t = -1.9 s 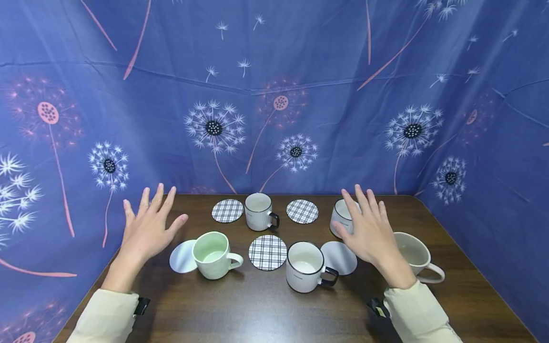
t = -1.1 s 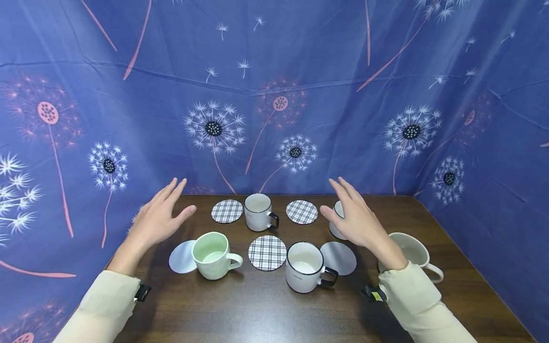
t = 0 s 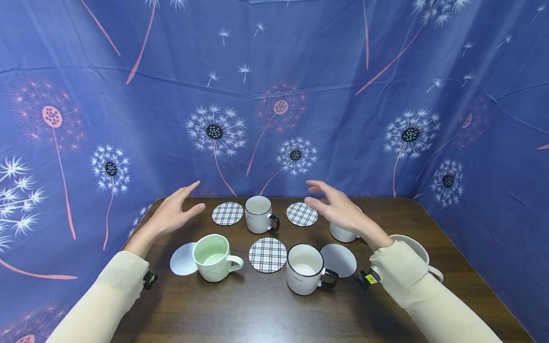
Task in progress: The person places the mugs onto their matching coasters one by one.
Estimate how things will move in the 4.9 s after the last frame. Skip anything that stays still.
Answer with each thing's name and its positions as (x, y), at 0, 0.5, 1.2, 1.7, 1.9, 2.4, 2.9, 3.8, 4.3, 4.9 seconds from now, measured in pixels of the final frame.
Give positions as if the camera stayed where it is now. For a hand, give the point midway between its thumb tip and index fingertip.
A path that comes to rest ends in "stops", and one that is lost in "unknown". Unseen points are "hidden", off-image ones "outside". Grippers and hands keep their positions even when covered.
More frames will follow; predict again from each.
left hand: (205, 193) (209, 195) (214, 201) (216, 206) (217, 209) (218, 212) (219, 214) (222, 216) stops
right hand: (311, 191) (303, 195) (299, 199) (295, 203) (294, 204) (292, 207) (291, 209) (291, 210) (290, 209) (282, 214)

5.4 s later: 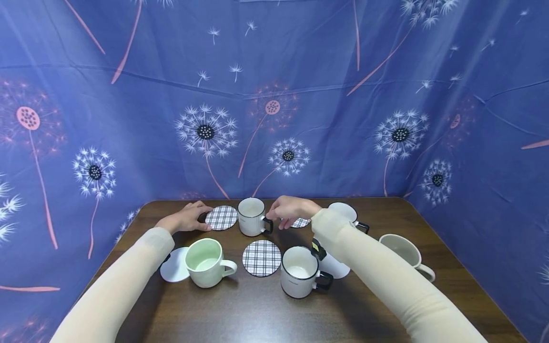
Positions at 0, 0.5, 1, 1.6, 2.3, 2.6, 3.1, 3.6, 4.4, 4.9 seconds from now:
small white mug with black rim and handle: (251, 217) (251, 217) (252, 217) (251, 216) (249, 215) (248, 215) (246, 210) (239, 203) (232, 203) (226, 204)
right hand: (272, 220) (274, 224) (272, 226) (271, 226) (268, 224) (268, 221) (266, 216) (258, 211) (249, 210) (242, 211)

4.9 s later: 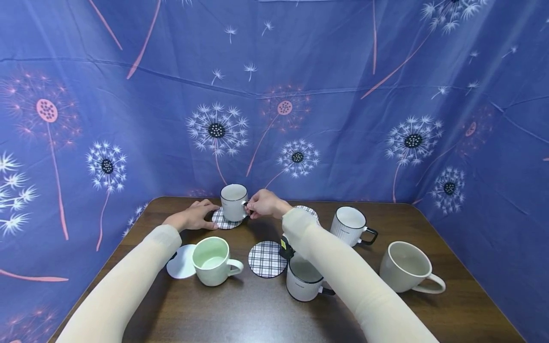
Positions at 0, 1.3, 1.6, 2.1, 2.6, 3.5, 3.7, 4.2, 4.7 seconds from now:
left hand: (222, 218) (221, 219) (221, 218) (221, 218) (220, 217) (221, 217) (219, 214) (207, 213) (194, 223)
right hand: (250, 211) (244, 212) (243, 213) (243, 213) (243, 214) (251, 202) (254, 201) (259, 204) (264, 218)

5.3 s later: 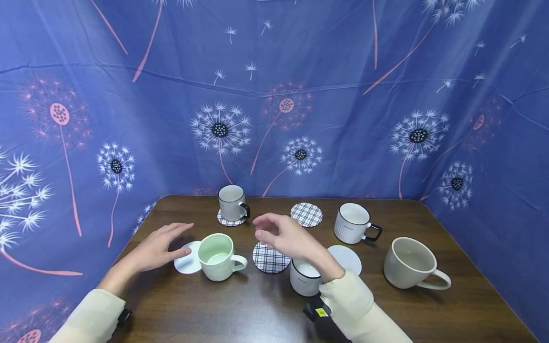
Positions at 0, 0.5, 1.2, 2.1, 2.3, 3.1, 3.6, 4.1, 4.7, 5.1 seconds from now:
left hand: (194, 239) (192, 251) (186, 258) stops
right hand: (258, 232) (255, 242) (250, 250) (247, 254) (247, 255) (245, 258) (242, 262) stops

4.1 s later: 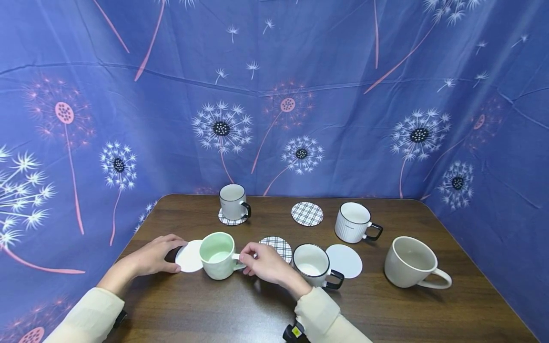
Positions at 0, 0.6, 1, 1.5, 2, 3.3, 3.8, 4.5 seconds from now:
light green mug: (218, 255) (218, 255) (218, 255) (218, 255) (217, 255) (204, 243) (196, 240) (191, 240)
right hand: (243, 262) (243, 262) (243, 262) (243, 262) (243, 263) (229, 252) (218, 248) (213, 248)

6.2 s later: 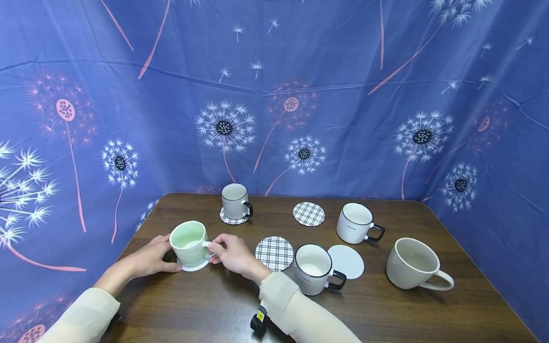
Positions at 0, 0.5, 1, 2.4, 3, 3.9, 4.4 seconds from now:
left hand: (188, 256) (187, 257) (182, 249) (240, 207) (266, 203) (294, 207) (296, 209)
right hand: (212, 250) (213, 250) (240, 234) (357, 210) (370, 210) (378, 213) (383, 216)

